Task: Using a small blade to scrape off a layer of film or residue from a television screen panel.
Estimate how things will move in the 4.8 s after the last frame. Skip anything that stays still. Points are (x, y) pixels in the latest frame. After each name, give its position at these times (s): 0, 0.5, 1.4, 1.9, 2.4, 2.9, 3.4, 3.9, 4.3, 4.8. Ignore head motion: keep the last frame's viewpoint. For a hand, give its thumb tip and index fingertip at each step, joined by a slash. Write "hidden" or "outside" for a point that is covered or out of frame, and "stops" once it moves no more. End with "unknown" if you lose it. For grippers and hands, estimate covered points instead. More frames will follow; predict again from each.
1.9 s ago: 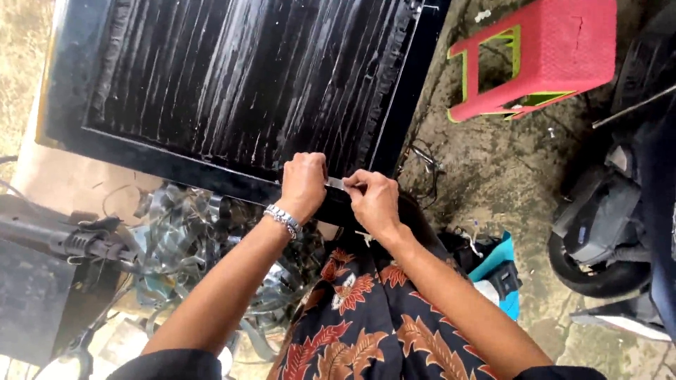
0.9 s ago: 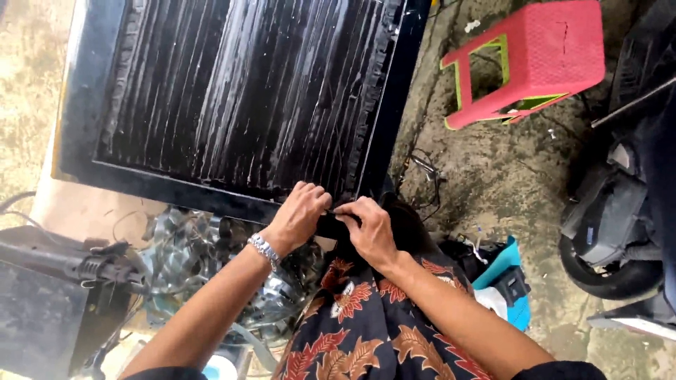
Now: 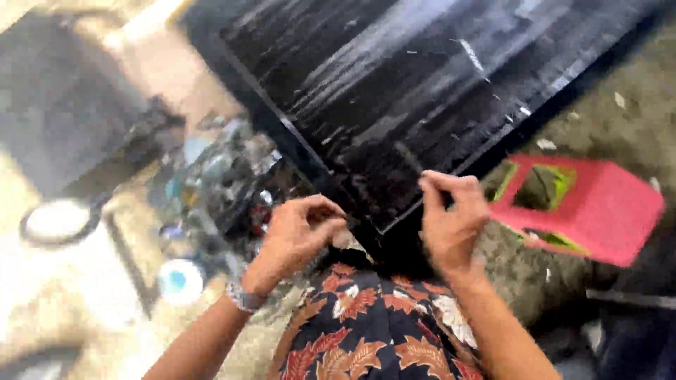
small metal cutter blade: (412, 160) (433, 170) (395, 197) (376, 194) (400, 194) (401, 196) (385, 193) (382, 203) (384, 198) (385, 196)
left hand: (343, 223)/(344, 212) (333, 250)/(329, 240) (384, 186)/(380, 176) (364, 194)/(359, 190) (428, 213)/(404, 217) (422, 213)/(413, 212) (378, 195)/(376, 193) (372, 201)/(373, 201) (378, 199)/(374, 197) (377, 198)/(374, 200)
right hand: (422, 178)/(425, 175) (456, 176)/(452, 169) (408, 205)/(404, 189) (393, 193)/(386, 190) (403, 199)/(396, 186) (406, 201)/(401, 193) (393, 185)/(385, 185) (391, 210)/(383, 199) (391, 198)/(389, 189) (395, 193)/(389, 187)

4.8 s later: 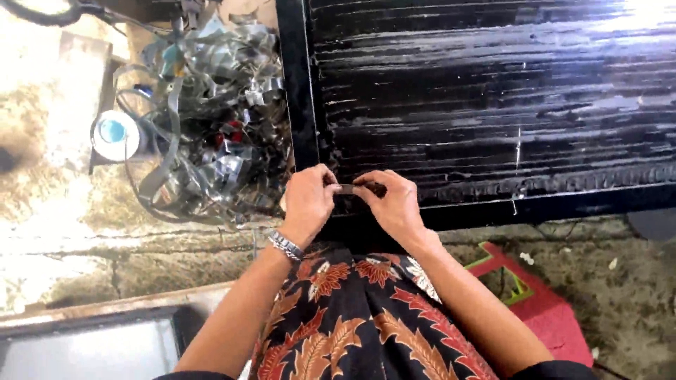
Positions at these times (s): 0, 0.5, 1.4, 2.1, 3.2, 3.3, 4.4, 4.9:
small metal cutter blade: (348, 189) (350, 188) (351, 195) (345, 198) (359, 211) (356, 215) (345, 207) (353, 215)
left hand: (341, 187)/(337, 187) (341, 185)/(341, 184) (347, 193)/(344, 191) (320, 202)/(332, 185) (337, 199)/(352, 195) (341, 199)/(352, 194) (317, 203)/(356, 189) (314, 200)/(342, 199)
right hand: (357, 190)/(356, 181) (361, 190)/(357, 181) (362, 198)/(359, 196) (364, 198)/(358, 193) (360, 223)/(362, 219) (362, 225)/(363, 222) (345, 226)/(343, 215) (355, 234)/(357, 223)

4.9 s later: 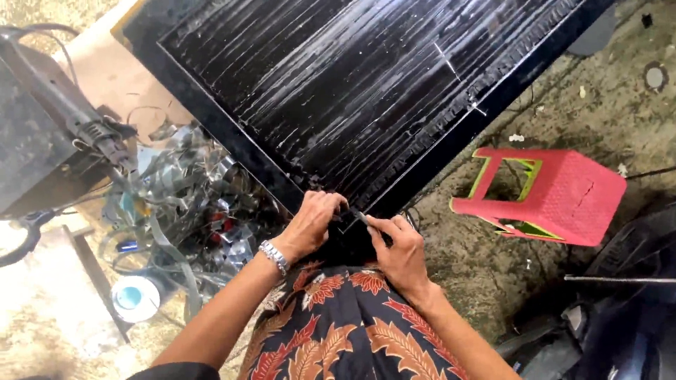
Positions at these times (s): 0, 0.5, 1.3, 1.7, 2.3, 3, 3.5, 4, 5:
small metal cutter blade: (358, 215) (368, 222) (375, 217) (355, 183) (339, 203) (340, 203) (342, 202) (342, 204) (344, 196)
left hand: (321, 227)/(342, 210) (340, 223)/(337, 217) (333, 227)/(331, 224) (339, 250)/(332, 242) (324, 265)/(322, 266) (333, 198)/(332, 204) (342, 198)/(335, 203) (342, 212)/(338, 210) (321, 262)/(319, 262)
right hand: (371, 230)/(366, 220) (377, 234)/(375, 224) (385, 224)/(382, 216) (370, 182)/(365, 179) (347, 190)/(342, 199) (346, 197)/(338, 199) (351, 198)/(346, 202) (355, 203)/(352, 205) (353, 188)/(347, 190)

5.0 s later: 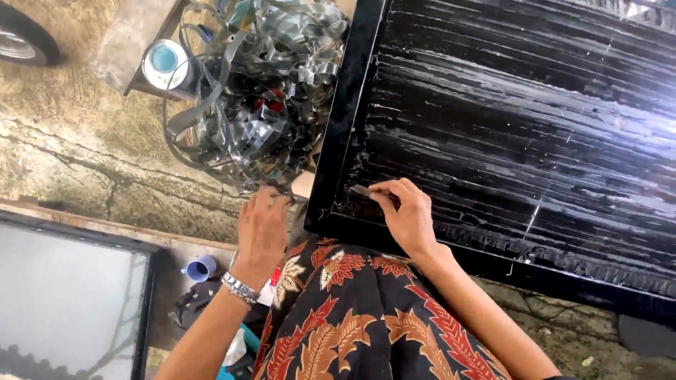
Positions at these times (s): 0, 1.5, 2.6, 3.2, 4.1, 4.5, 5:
small metal cutter blade: (362, 190) (358, 199) (357, 201) (360, 201) (351, 212) (385, 204) (411, 193)
left hand: (289, 209)/(288, 207) (306, 188)/(305, 186) (340, 196)/(344, 199) (343, 203)/(351, 199) (344, 216)/(346, 208) (337, 210)/(342, 210) (342, 210)/(343, 213)
right hand: (375, 193)/(369, 189) (369, 199)/(368, 195) (369, 203)/(369, 202) (367, 207)/(365, 204) (364, 216)/(362, 212) (394, 207)/(393, 204) (418, 201)/(421, 198)

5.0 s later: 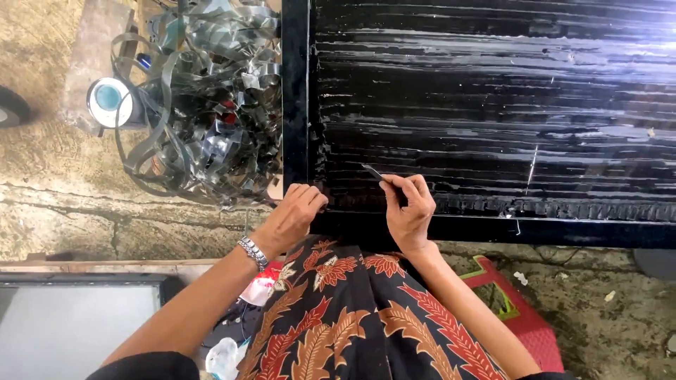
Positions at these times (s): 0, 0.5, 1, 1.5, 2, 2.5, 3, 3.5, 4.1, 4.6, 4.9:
small metal cutter blade: (375, 174) (372, 172) (324, 188) (323, 195) (325, 198) (318, 203) (316, 208) (302, 196) (275, 203) (291, 196) (294, 204)
left hand: (317, 205)/(319, 207) (292, 205)/(297, 207) (229, 218)/(224, 210) (323, 186)/(319, 191) (318, 191)/(316, 194) (305, 206)/(319, 189) (297, 216)/(312, 202) (265, 230)/(267, 220) (280, 207)/(274, 202) (248, 218)/(246, 216) (275, 215)/(266, 207)
right hand: (384, 180)/(385, 177) (382, 181)/(384, 178) (334, 191)/(329, 186) (333, 195)/(327, 197) (334, 200)/(330, 203) (325, 207)/(326, 209) (327, 207)/(320, 209) (304, 187)/(303, 190) (276, 198)/(272, 198) (294, 190)/(291, 192) (295, 196)/(293, 199)

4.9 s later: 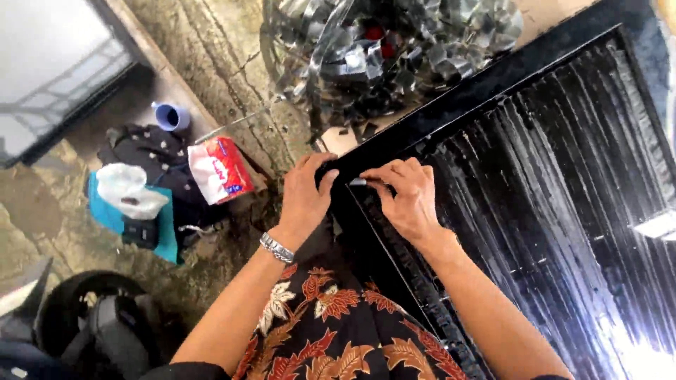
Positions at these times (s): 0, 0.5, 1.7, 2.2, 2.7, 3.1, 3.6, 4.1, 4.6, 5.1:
small metal cutter blade: (360, 182) (363, 189) (385, 214) (371, 194) (363, 196) (401, 192) (384, 221) (382, 220) (379, 219) (377, 216)
left hand: (334, 168)/(333, 153) (338, 178)/(337, 158) (341, 176)/(340, 156) (345, 172)/(349, 150) (346, 172)/(351, 148) (391, 191)/(394, 179) (385, 187)/(382, 187) (379, 187)/(376, 187) (378, 187)/(375, 185) (376, 194)/(379, 189)
right hand: (368, 178)/(365, 178) (378, 184)/(368, 190) (390, 217)/(393, 210) (380, 202)/(379, 198) (370, 203)/(370, 199) (414, 202)/(416, 199) (401, 236)/(398, 225) (397, 229)/(398, 222) (389, 232)/(388, 224) (386, 229)/(385, 222)

